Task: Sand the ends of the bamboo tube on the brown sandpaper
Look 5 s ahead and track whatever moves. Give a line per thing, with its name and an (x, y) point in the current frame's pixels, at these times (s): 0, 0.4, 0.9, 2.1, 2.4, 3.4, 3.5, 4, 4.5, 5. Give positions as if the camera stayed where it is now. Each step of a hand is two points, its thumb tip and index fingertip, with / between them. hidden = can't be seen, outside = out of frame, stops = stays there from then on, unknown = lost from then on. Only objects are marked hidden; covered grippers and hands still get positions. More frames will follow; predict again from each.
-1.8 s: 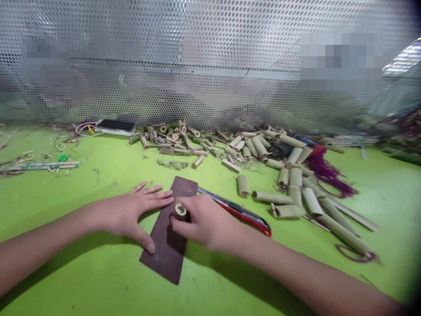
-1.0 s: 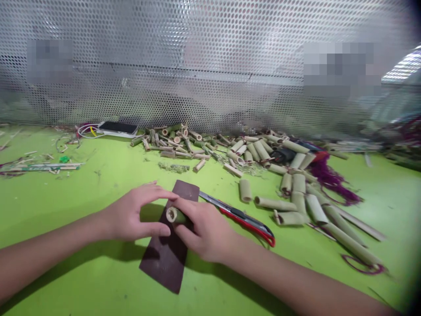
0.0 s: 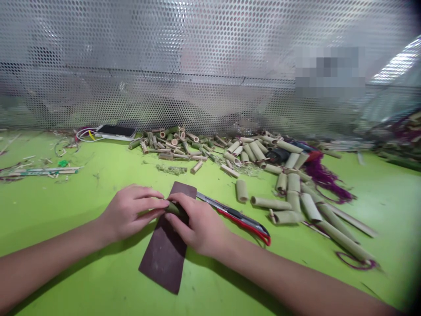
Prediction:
short green bamboo tube: (176, 211) (176, 211) (174, 214) (173, 210) (185, 194) (174, 199) (174, 199) (172, 202) (171, 209) (183, 196)
left hand: (163, 211)/(169, 205) (161, 209)/(165, 205) (163, 207)/(161, 207) (161, 204)/(162, 209) (157, 203)/(159, 209) (159, 201)/(161, 197) (159, 200)/(161, 196) (160, 198)/(157, 197) (157, 201)/(156, 205) (147, 184)/(146, 190)
right hand: (169, 215)/(166, 204) (169, 215)/(167, 203) (167, 218)/(166, 207) (172, 215)/(171, 209) (188, 198)/(184, 197) (168, 205)/(163, 195) (168, 204)/(164, 194) (169, 209)/(162, 194) (170, 219)/(162, 200) (181, 203)/(176, 188)

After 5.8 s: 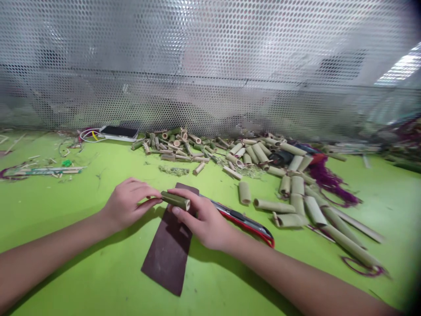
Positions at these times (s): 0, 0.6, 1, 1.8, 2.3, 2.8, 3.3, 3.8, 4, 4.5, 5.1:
short green bamboo tube: (176, 201) (174, 204) (173, 205) (184, 190) (176, 200) (174, 201) (174, 205) (176, 209) (176, 208) (178, 200) (182, 189)
left hand: (161, 200)/(161, 199) (162, 199)/(160, 201) (160, 199)/(158, 203) (146, 180)/(149, 172) (164, 200)/(163, 196) (164, 197)/(161, 195) (162, 196)/(159, 200) (164, 202)/(161, 209) (163, 201)/(160, 207) (164, 201)/(159, 209) (156, 192)/(152, 200)
right hand: (173, 209)/(164, 196) (172, 213)/(163, 196) (174, 213)/(166, 197) (180, 195)/(175, 186) (172, 207)/(165, 195) (172, 210)/(164, 193) (175, 214)/(167, 194) (174, 213)/(168, 201) (176, 212)/(167, 199) (178, 205)/(170, 193) (193, 189)/(187, 189)

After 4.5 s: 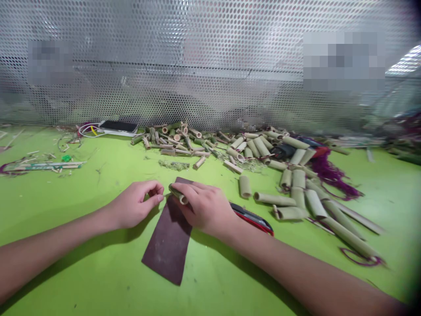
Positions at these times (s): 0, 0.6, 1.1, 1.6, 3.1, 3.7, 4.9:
short green bamboo tube: (178, 194) (183, 183) (183, 189) (179, 197) (179, 198) (176, 203) (189, 184)
left hand: (164, 195)/(160, 202) (156, 186)/(152, 194) (145, 174)/(146, 174) (165, 201)/(163, 198) (165, 196)/(163, 192) (162, 196)/(160, 200) (148, 175)/(147, 177)
right hand: (179, 199)/(171, 187) (193, 183)/(188, 183) (174, 197)/(171, 187) (174, 203)/(170, 195) (175, 205)/(167, 190) (176, 210)/(166, 194) (182, 190)/(177, 179)

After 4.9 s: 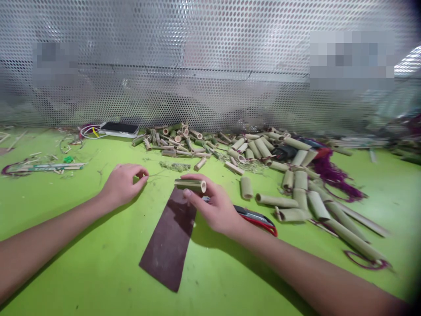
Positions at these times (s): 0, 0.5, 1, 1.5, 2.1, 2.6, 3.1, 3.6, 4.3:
short green bamboo tube: (191, 185) (185, 194) (183, 198) (182, 203) (180, 231) (181, 228) (181, 230) (179, 232) (181, 219)
left hand: (149, 176)/(148, 178) (164, 199)/(167, 194) (169, 210)/(178, 202) (169, 216)/(170, 211) (178, 220)/(176, 219) (178, 223)/(176, 222) (181, 233)/(174, 231) (176, 234)/(173, 236) (173, 226)/(166, 225)
right hand: (184, 191)/(179, 180) (178, 202)/(173, 190) (178, 199)/(174, 202) (177, 205)/(173, 209) (175, 242)/(181, 239) (172, 237)/(178, 236) (172, 238)/(176, 236) (173, 239)/(180, 239) (173, 229)/(169, 223)

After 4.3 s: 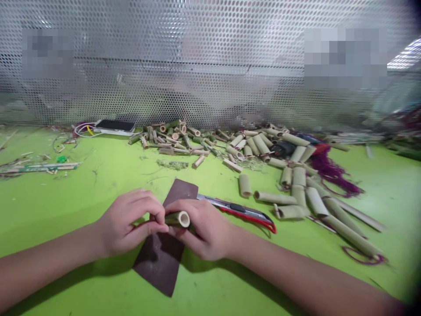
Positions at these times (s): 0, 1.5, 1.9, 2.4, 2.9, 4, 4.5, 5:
short green bamboo tube: (178, 219) (176, 226) (175, 226) (180, 206) (177, 214) (177, 215) (174, 220) (177, 217)
left hand: (169, 227)/(163, 226) (170, 224)/(168, 231) (170, 227)/(165, 229) (136, 166)/(138, 161) (175, 218)/(173, 213) (170, 211)/(172, 216) (170, 216)/(168, 222) (171, 218)/(172, 218)
right hand: (170, 229)/(166, 224) (167, 233)/(173, 233) (166, 237)/(170, 234) (175, 212)/(168, 202) (169, 218)/(166, 211) (167, 220)/(167, 215) (164, 225)/(169, 224) (166, 224)/(168, 220)

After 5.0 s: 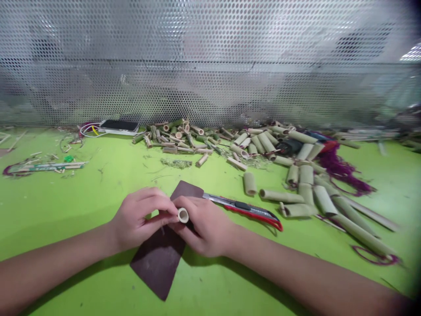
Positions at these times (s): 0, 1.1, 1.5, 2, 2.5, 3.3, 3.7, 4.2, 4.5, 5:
left hand: (177, 216)/(177, 216) (174, 215)/(172, 220) (173, 211)/(176, 212) (179, 213)/(178, 214) (175, 211)/(177, 216) (175, 209)/(176, 211) (172, 207)/(174, 213) (172, 211)/(174, 218) (172, 209)/(170, 217) (170, 206)/(174, 205)

